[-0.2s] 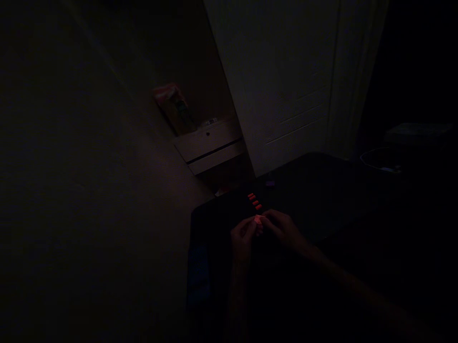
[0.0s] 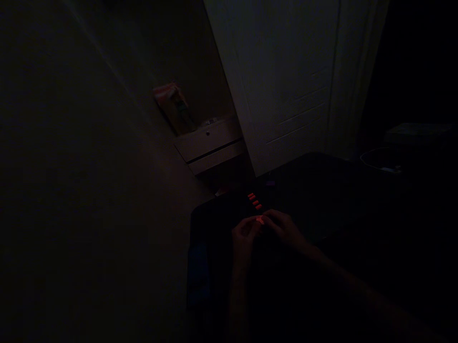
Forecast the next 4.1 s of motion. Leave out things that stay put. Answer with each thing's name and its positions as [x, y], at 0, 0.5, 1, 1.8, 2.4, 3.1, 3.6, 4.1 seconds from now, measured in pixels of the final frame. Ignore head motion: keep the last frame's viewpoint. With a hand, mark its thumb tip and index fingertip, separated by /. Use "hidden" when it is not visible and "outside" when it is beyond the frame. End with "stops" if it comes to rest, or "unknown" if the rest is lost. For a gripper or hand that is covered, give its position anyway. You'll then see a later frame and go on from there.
right hand: [263, 218]/[260, 222] [257, 226]/[255, 225] [263, 220]/[260, 223] [260, 222]/[255, 220] [258, 223]/[255, 219] [262, 218]/[263, 221] [262, 218]/[259, 222] [258, 228]/[255, 229]

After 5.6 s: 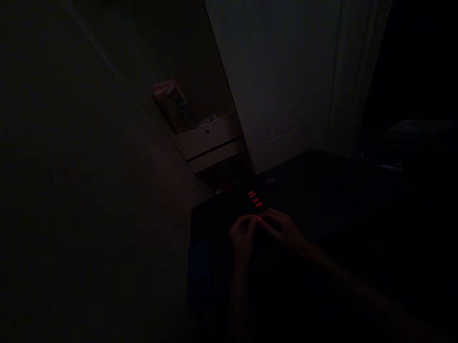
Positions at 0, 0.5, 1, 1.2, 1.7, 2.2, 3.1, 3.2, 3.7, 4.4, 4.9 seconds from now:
small red-orange piece: [257, 217] [260, 218] [257, 218] [256, 222] [257, 217] [258, 217] [259, 218] [259, 216] [262, 217] [253, 227] [255, 231]
left hand: [256, 218]/[255, 217] [261, 219]/[260, 214] [257, 219]/[257, 218] [253, 218]/[255, 221] [251, 216]/[259, 219] [258, 217]/[260, 216] [257, 221]/[262, 217] [257, 221]/[263, 216] [259, 224]/[266, 217] [257, 230]/[255, 223] [250, 228]/[255, 230]
right hand: [259, 221]/[256, 222] [262, 218]/[258, 219] [259, 219]/[257, 225] [255, 228]/[255, 229] [259, 219]/[258, 226] [258, 221]/[254, 222] [256, 221]/[259, 222] [257, 219]/[259, 217] [260, 217]/[259, 216] [257, 225]/[254, 227] [255, 233]/[252, 230]

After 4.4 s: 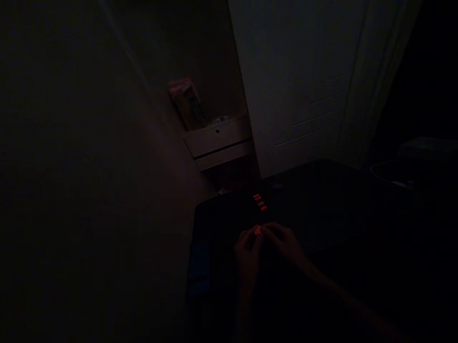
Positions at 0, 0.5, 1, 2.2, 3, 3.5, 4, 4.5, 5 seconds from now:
left hand: [261, 234]/[260, 227] [255, 231]/[259, 233] [258, 233]/[258, 234] [254, 233]/[256, 235] [256, 232]/[258, 237] [258, 234]/[259, 239] [265, 239]/[268, 235] [258, 232]/[259, 229] [259, 232]/[260, 231]
right hand: [262, 228]/[258, 231] [259, 237]/[256, 233] [263, 241]/[256, 237] [263, 241]/[252, 235] [263, 240]/[254, 236] [264, 241]/[257, 240] [269, 221]/[266, 218] [264, 228]/[261, 226] [262, 234]/[256, 231]

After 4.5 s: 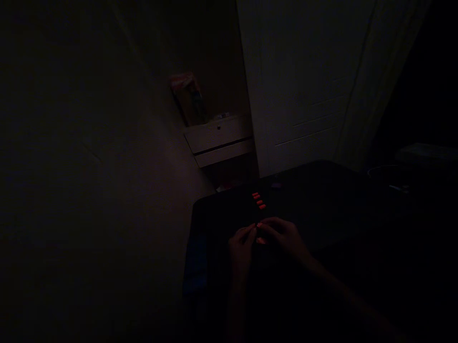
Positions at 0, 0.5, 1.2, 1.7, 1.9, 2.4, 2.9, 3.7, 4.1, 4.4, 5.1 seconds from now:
left hand: [256, 230]/[257, 227] [257, 230]/[258, 229] [253, 230]/[256, 234] [254, 229]/[257, 233] [257, 230]/[259, 234] [257, 230]/[257, 232] [258, 232]/[258, 234] [257, 230]/[260, 236] [256, 230]/[258, 233] stops
right hand: [262, 226]/[259, 224] [260, 232]/[254, 228] [258, 237]/[252, 229] [259, 233]/[253, 229] [260, 234]/[253, 231] [260, 233]/[257, 233] [261, 237]/[254, 231] [262, 235]/[255, 231] [260, 234]/[254, 228] stops

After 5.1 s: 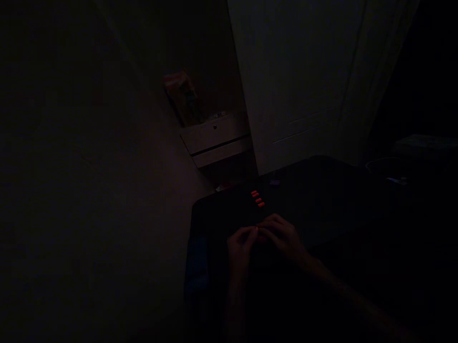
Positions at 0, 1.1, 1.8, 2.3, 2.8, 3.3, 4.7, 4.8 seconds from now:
left hand: [258, 229]/[257, 229] [257, 233]/[258, 237] [259, 233]/[261, 235] [262, 237]/[262, 239] [260, 233]/[258, 233] [258, 230]/[257, 231] stops

